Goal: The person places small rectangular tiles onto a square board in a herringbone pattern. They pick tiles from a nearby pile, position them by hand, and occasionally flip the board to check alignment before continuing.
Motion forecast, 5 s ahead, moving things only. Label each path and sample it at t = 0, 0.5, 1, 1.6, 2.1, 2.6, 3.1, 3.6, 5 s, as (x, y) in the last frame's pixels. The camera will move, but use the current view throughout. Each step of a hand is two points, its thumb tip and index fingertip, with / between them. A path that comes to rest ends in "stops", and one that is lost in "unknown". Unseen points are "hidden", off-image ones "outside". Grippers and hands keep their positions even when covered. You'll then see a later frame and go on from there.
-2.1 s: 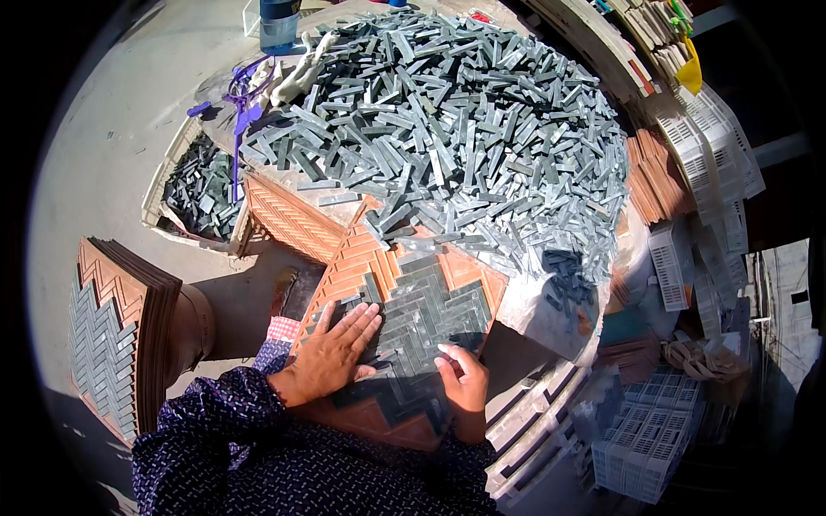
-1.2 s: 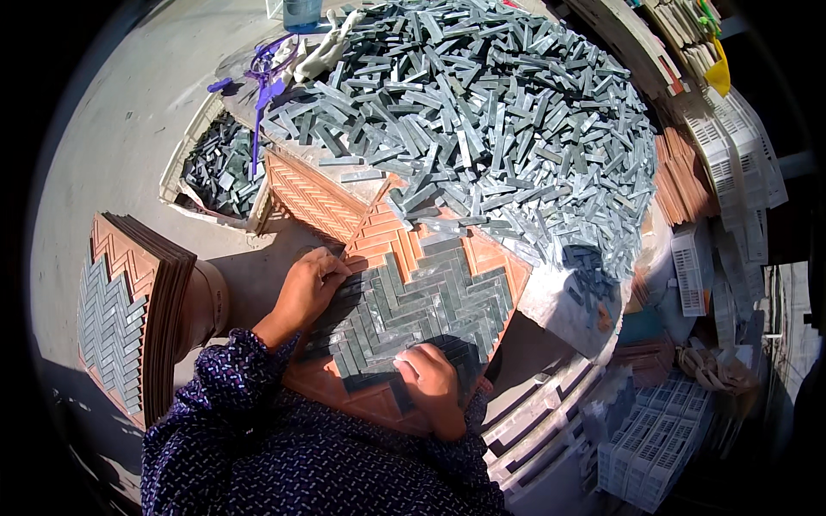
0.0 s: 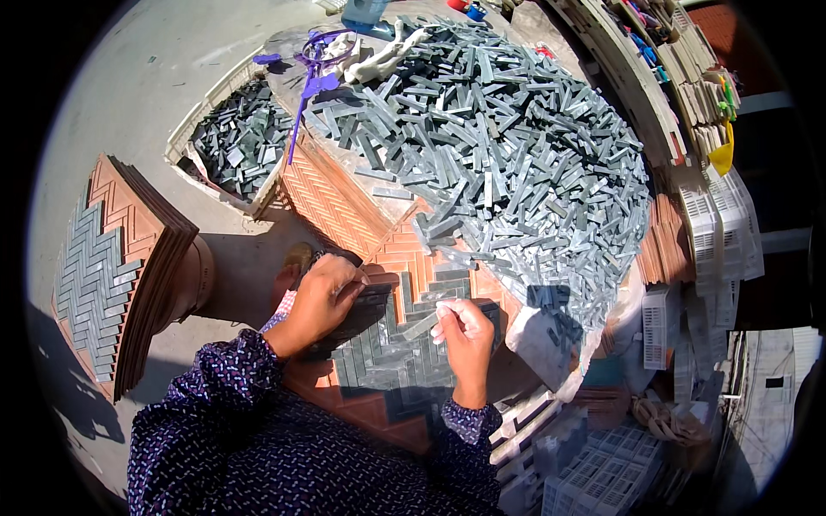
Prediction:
small gray rectangular tile: (421, 328) (379, 306) hidden hidden hidden hidden hidden hidden hidden
small gray rectangular tile: hidden hidden (419, 243) (396, 291) hidden hidden hidden hidden hidden
small gray rectangular tile: hidden hidden hidden hidden hidden (421, 222) (420, 224) (380, 252) hidden
left hand: (364, 288)/(361, 284) (361, 309)/(359, 320) (242, 220)/(250, 210) (325, 251)/(332, 251) (392, 289)/(393, 277) (420, 257)/(419, 237) (408, 249)/(417, 237) (370, 255)/(380, 241) (398, 252)/(404, 236)
right hand: (440, 308)/(438, 305) (424, 318)/(423, 312) (423, 265)/(429, 255) (394, 304)/(402, 293) (423, 354)/(428, 348) (424, 371)/(429, 366) (419, 371)/(424, 366) (423, 373)/(427, 368) (433, 378)/(436, 374)

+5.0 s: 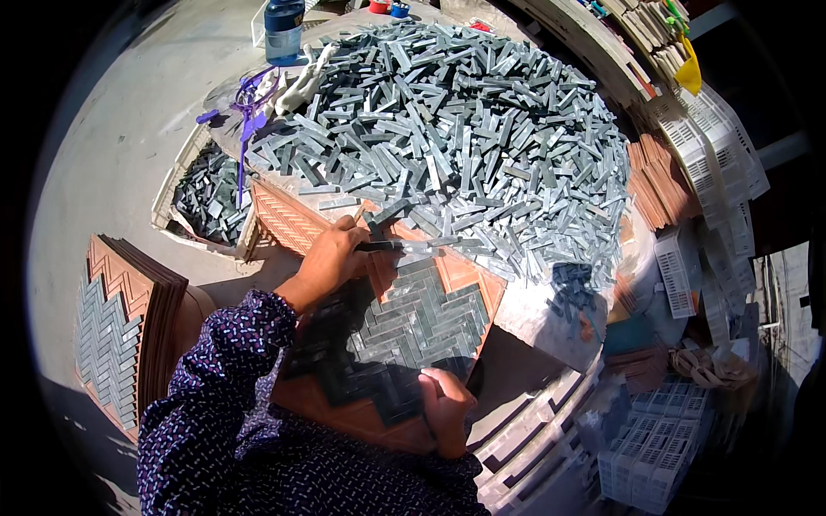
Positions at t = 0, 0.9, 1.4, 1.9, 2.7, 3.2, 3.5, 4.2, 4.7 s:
small gray rectangular tile: hidden (372, 225) (347, 262) (355, 263) hidden hidden hidden hidden hidden
small gray rectangular tile: hidden hidden hidden hidden hidden hidden (389, 208) (371, 242) (372, 238)
left hand: (361, 259)/(364, 242) (353, 252)/(359, 233) (326, 271)/(328, 255) (341, 273)/(340, 263) (348, 264)/(345, 250) (363, 254)/(358, 243) (376, 222)/(376, 207) (356, 249)/(357, 240) (357, 241)/(357, 238)

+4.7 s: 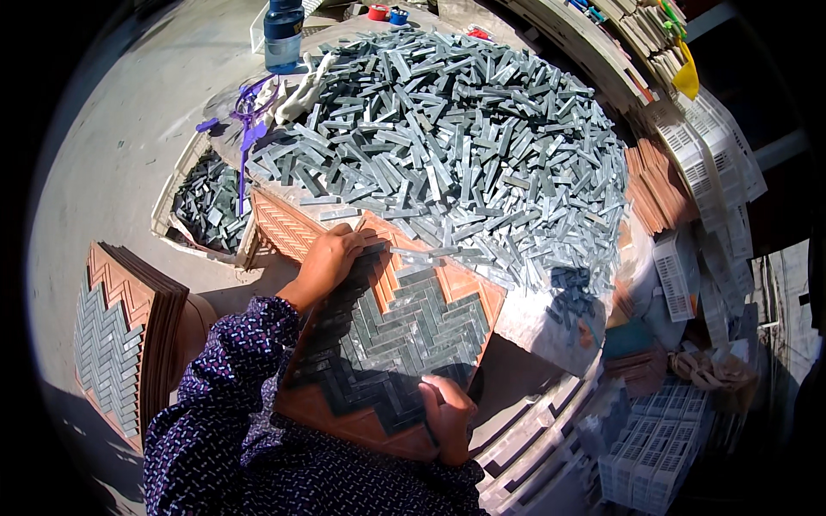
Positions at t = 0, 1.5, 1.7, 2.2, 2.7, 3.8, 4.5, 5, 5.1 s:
left hand: (358, 251)/(358, 247) (367, 290)/(382, 290) (366, 294)/(384, 291) (365, 294)/(378, 292) (377, 279)/(389, 276) (378, 278)/(382, 280) (385, 275)/(388, 265) (398, 270)/(408, 257) (394, 258)/(404, 251)

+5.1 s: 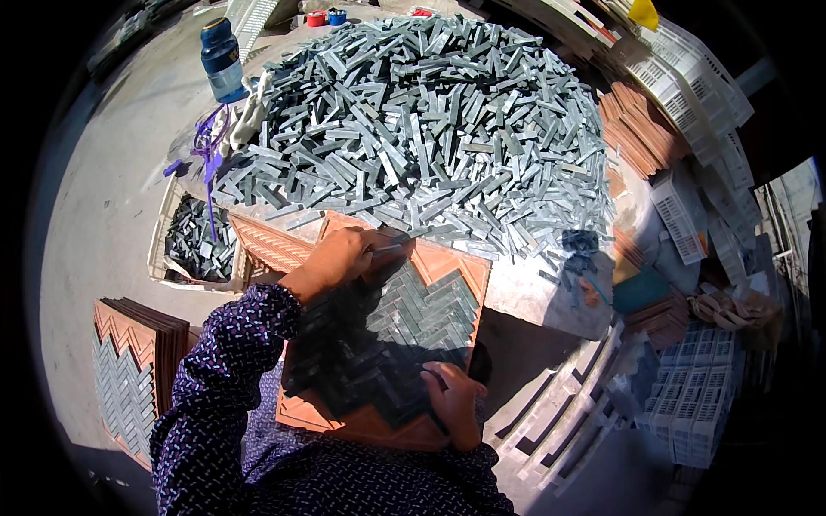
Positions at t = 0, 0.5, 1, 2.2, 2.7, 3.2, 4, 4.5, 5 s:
small gray rectangular tile: (386, 248) (366, 257) hidden hidden hidden hidden hidden hidden hidden
left hand: (368, 252)/(377, 242) (357, 245)/(365, 243) (362, 255)/(364, 251) (379, 347)/(375, 288) (368, 330)/(356, 274) (368, 349)/(364, 294) (375, 331)/(373, 272) (374, 317)/(369, 262) (347, 342)/(336, 289)
right hand: (424, 373)/(429, 366) (425, 373)/(429, 365) (426, 371)/(430, 365) (428, 368)/(432, 363) (426, 368)/(429, 362) (423, 369)/(427, 363) (422, 369)/(425, 364) (419, 375)/(425, 365) (384, 354)/(415, 305)

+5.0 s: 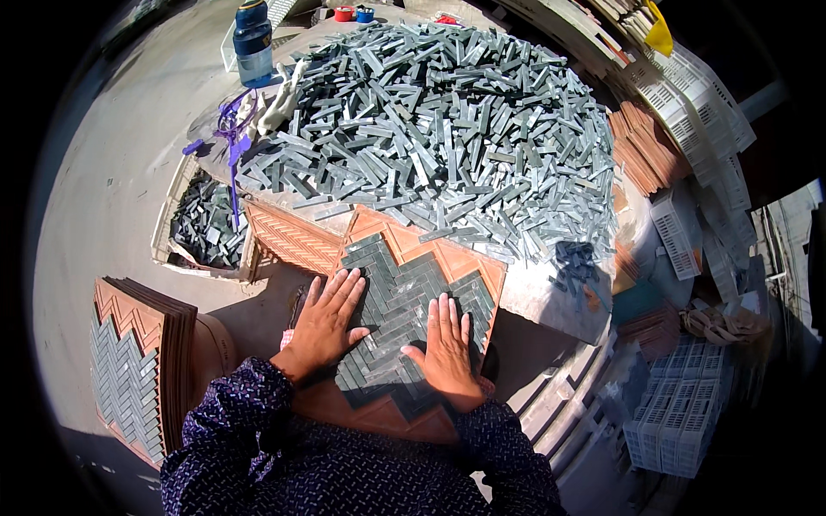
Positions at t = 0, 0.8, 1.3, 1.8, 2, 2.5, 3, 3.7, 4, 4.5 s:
left hand: (368, 333)/(360, 280) (391, 310)/(389, 260) (388, 372)/(386, 316) (405, 381)/(412, 326) (406, 384)/(421, 329) (448, 439)/(473, 401) (444, 322)/(439, 269) (480, 359)/(489, 309) (466, 346)/(465, 292) (455, 336)/(461, 289)
right hand: (402, 347)/(435, 301) (441, 344)/(454, 319) (480, 375)/(489, 360) (501, 380)/(508, 368) (503, 381)/(511, 369) (501, 380)/(506, 369) (511, 382)/(515, 372) (504, 379)/(504, 371) stops

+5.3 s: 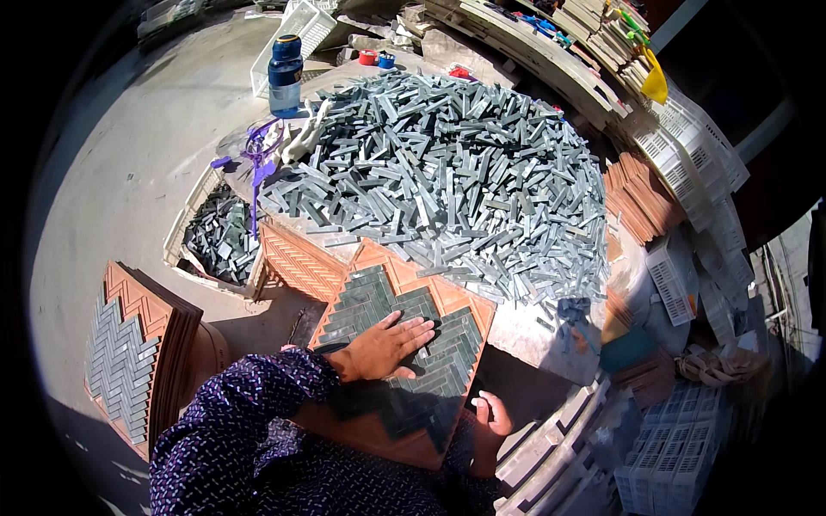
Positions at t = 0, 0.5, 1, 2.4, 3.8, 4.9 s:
empty orange herringbone board: (302, 262) (302, 262) (302, 262) (302, 262) (302, 262) (290, 279)
small gray rectangular tile: hidden (425, 337) (425, 338) (438, 272) hidden hidden
left hand: (415, 381)/(432, 331) (409, 342)/(419, 297) (335, 345)/(341, 321) (325, 337)/(328, 324) (303, 294)/(303, 266) (322, 271)/(317, 268)
right hand: (482, 400)/(483, 393) (431, 351)/(433, 345) (427, 349)/(430, 343) (440, 298)/(438, 287) (488, 258)/(501, 240) (520, 418)/(524, 411)

